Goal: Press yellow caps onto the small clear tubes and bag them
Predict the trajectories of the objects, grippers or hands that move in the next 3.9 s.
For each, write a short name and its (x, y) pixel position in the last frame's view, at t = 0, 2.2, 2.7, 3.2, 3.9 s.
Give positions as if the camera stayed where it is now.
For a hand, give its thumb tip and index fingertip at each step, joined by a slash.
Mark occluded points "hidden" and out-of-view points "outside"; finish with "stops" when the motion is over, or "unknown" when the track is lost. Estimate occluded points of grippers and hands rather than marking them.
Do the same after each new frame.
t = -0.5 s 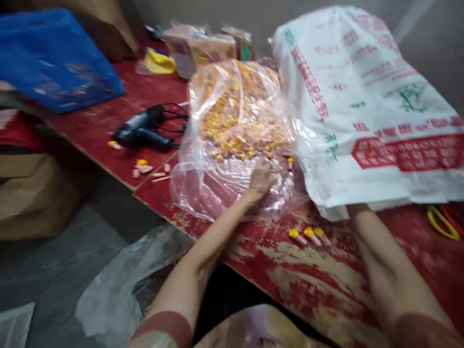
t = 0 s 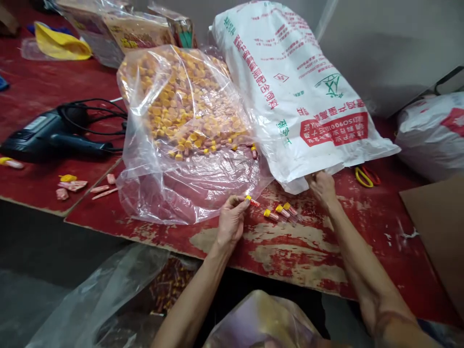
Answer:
clear tube with yellow cap: (252, 200) hidden hidden (266, 219) (266, 219)
clear tube with yellow cap: hidden hidden hidden (244, 206) (269, 233)
left hand: (252, 200)/(244, 200) (245, 175)/(244, 178) unknown

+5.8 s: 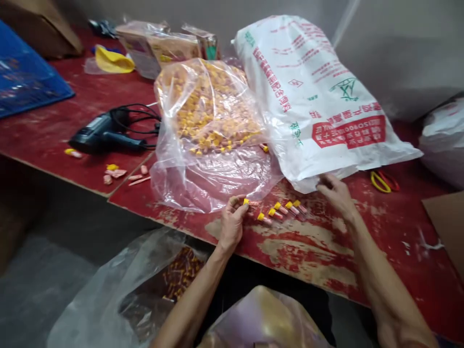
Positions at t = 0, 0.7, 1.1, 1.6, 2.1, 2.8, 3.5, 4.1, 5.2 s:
clear tube with yellow cap: (251, 203) (287, 225) (314, 202) (310, 199) stops
clear tube with yellow cap: hidden hidden hidden hidden (247, 170) (295, 216) (301, 228) (324, 208) (330, 193)
left hand: (249, 203)/(244, 197) (289, 228)/(295, 218) (258, 169)/(263, 168) (259, 151)/(263, 150) (247, 167)/(244, 167) (293, 216)/(287, 208) (294, 223)/(292, 220) (288, 194)/(294, 194) (231, 152)/(232, 151)

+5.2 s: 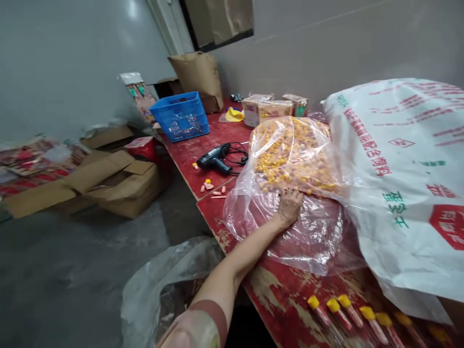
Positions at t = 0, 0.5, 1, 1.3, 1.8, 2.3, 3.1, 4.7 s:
clear tube with yellow cap: hidden (310, 253) outside outside hidden hidden (287, 343) hidden
left hand: (300, 199)/(301, 198) (310, 257)/(308, 251) outside outside outside (296, 290)/(300, 293) (288, 318)/(292, 310) unknown

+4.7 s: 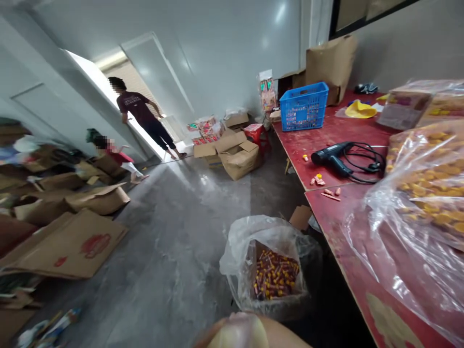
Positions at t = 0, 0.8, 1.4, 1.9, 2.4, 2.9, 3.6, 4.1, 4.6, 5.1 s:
clear tube with yellow cap: hidden hidden outside outside outside (315, 272) hidden hidden hidden hidden
clear tube with yellow cap: hidden hidden outside outside outside (308, 267) hidden hidden hidden hidden
clear tube with yellow cap: hidden outside outside outside outside (301, 267) hidden hidden hidden hidden

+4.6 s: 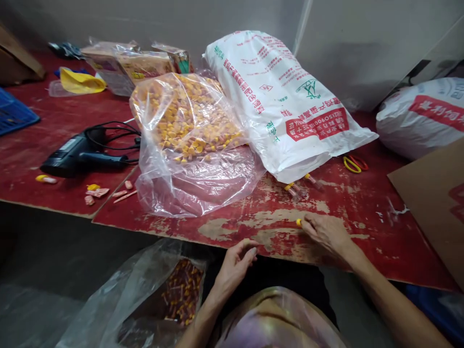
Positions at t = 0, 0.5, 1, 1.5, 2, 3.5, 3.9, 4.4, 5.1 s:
clear tube with yellow cap: (291, 190) (291, 190) (291, 190) (282, 207) (271, 228) (267, 229) stops
clear tube with yellow cap: (302, 223) (306, 228) (263, 235) (265, 235) (266, 234) (261, 233) (259, 237) (260, 232) (257, 233)
clear tube with yellow cap: (297, 188) (297, 188) (297, 188) (297, 188) (297, 188) (276, 227) (273, 231) stops
clear tube with yellow cap: (311, 179) (311, 179) (311, 179) (311, 179) (311, 179) (311, 179) (308, 182) (305, 192) (301, 209)
left hand: (259, 250)/(259, 248) (288, 232)/(284, 233) (270, 224)/(267, 221) (277, 231)/(275, 225) (272, 226)/(272, 218) (265, 219)/(268, 211) (261, 224)/(267, 219) (264, 222)/(272, 218) (263, 223)/(273, 215)
right hand: (302, 221)/(306, 226) (305, 224)/(306, 229) (290, 196)/(292, 194) (301, 216)/(304, 223) (282, 225)/(279, 226) (292, 204)/(290, 202) (308, 185)/(309, 184) (312, 211)/(312, 213) (303, 213)/(303, 211)

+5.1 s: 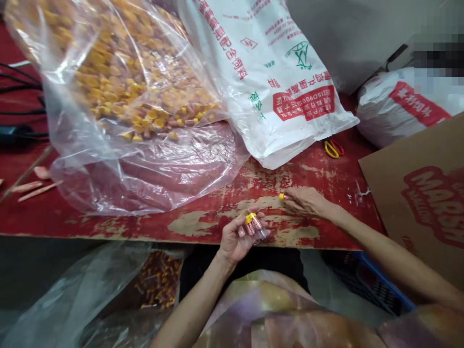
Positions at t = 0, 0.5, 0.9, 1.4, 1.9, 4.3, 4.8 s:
clear tube with yellow cap: (250, 226) (253, 239) (253, 238) (252, 238) (251, 232) hidden hidden
clear tube with yellow cap: (241, 231) (244, 243) (244, 242) (243, 241) (242, 236) hidden hidden
clear tube with yellow cap: (257, 223) (260, 234) (260, 234) (260, 233) (259, 228) hidden hidden
clear tube with yellow cap: (285, 197) (285, 220) (281, 217) (292, 216) (290, 213) hidden hidden
left hand: (247, 217)/(257, 207) (250, 228)/(260, 218) (250, 228)/(260, 218) (249, 227)/(259, 218) (248, 222)/(258, 213) (103, 267)/(96, 259) (166, 149)/(159, 138)
right hand: (287, 202)/(286, 199) (290, 220)/(284, 214) (283, 217)/(279, 213) (299, 216)/(293, 217) (299, 216)/(295, 217) (213, 184)/(207, 180) (275, 208)/(271, 201)

